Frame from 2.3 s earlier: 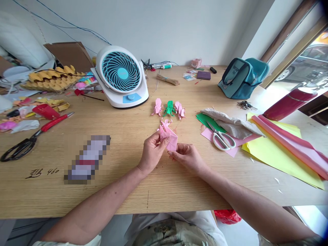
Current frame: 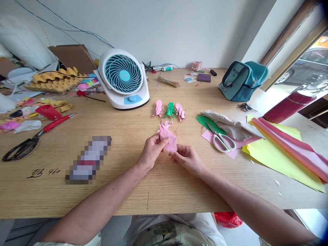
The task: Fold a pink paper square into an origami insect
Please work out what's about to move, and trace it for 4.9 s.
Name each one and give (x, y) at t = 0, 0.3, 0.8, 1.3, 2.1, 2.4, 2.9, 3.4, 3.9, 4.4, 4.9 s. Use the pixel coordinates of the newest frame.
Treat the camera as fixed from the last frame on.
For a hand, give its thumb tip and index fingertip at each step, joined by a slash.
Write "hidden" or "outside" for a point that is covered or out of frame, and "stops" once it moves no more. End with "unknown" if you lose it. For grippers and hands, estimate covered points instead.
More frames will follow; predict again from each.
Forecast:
partly folded pink paper: (169, 140) (169, 139) (175, 150) (174, 149) (175, 145) (175, 145) (177, 148) (176, 152) (175, 149) (177, 148) (175, 151)
left hand: (171, 138)/(168, 142) (173, 139)/(169, 143) (181, 149)/(168, 155) (175, 143)/(169, 153) (177, 146)/(175, 145) (179, 146)/(175, 146) (180, 148)/(175, 147) (177, 147)/(179, 148) (174, 141)/(178, 147) (177, 147)/(175, 141) (180, 152)/(178, 150)
right hand: (168, 153)/(172, 158) (172, 155)/(185, 161) (176, 146)/(179, 148) (176, 147)/(179, 147) (179, 143)/(178, 145) (179, 143)/(178, 145) (184, 144)/(179, 138) (182, 146)/(181, 132) (181, 144)/(182, 145) (179, 144)/(182, 144) (178, 145)/(180, 144)

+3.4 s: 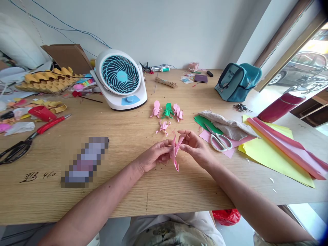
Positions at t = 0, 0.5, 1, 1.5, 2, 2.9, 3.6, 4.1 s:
partly folded pink paper: (175, 152) (174, 149) (175, 148) (174, 151) (171, 155) (172, 163) (171, 164) (175, 161)
left hand: (175, 147)/(178, 148) (172, 141)/(176, 147) (176, 147)/(174, 142) (178, 152)/(177, 150) unknown
right hand: (181, 146)/(179, 132) (180, 144)/(180, 145) (178, 144)/(181, 144) (176, 145)/(179, 144) (178, 151)/(174, 145) (181, 159)/(179, 160) (179, 170)/(180, 170) (179, 167)/(180, 169)

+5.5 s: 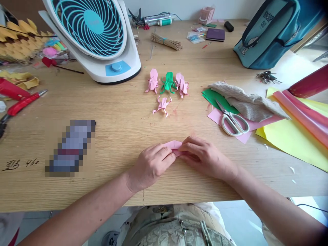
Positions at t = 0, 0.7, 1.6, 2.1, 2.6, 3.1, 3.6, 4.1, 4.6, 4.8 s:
right hand: (182, 155)/(178, 156) (183, 154)/(181, 158) (189, 152)/(187, 156) (186, 152)/(187, 155) (185, 152)/(187, 156) stops

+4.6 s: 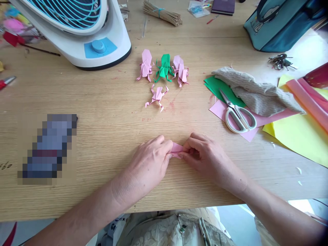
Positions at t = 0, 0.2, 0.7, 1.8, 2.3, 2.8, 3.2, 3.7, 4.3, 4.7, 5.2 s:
left hand: (168, 152)/(174, 156) (166, 153)/(168, 158) (165, 152)/(167, 159) (167, 151)/(171, 154) (168, 152)/(173, 154) (167, 152)/(172, 155) (166, 152)/(172, 155) (166, 153)/(173, 155) (175, 153)/(172, 156) stops
right hand: (179, 153)/(189, 158) (181, 153)/(187, 158) (183, 152)/(187, 157) (201, 152)/(198, 155) (190, 153)/(186, 156) (190, 154)/(189, 157) (187, 153)/(190, 157) (188, 152)/(192, 155) (196, 151)/(197, 153) (191, 153)/(193, 156) (196, 150)/(197, 154)

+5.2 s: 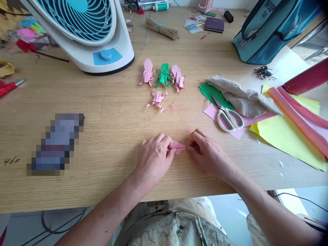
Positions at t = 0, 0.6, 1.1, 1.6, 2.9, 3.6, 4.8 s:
partly folded pink paper: (177, 147) (174, 147) (173, 147) (170, 145) (167, 144) (168, 145) (165, 146)
left hand: (171, 148)/(170, 151) (168, 148)/(170, 151) (166, 148)/(170, 149) (168, 147)/(170, 148) (163, 170)/(168, 151) (167, 170)/(169, 150) (159, 174)/(162, 151)
right hand: (192, 146)/(192, 149) (184, 147)/(185, 149) (185, 148)/(185, 150) (182, 159)/(168, 154) (180, 162)/(172, 157) stops

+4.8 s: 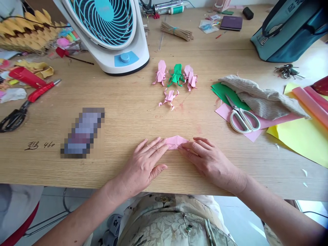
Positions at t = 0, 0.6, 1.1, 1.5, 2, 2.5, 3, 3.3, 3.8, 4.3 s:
left hand: (168, 167)/(171, 146) (168, 165)/(170, 150) (167, 158)/(171, 151) (166, 152)/(170, 152) (168, 148)/(167, 152) (167, 149)/(168, 152) (166, 149)/(166, 152) (165, 146)/(166, 150) (165, 148)/(167, 148) (173, 161)/(179, 147)

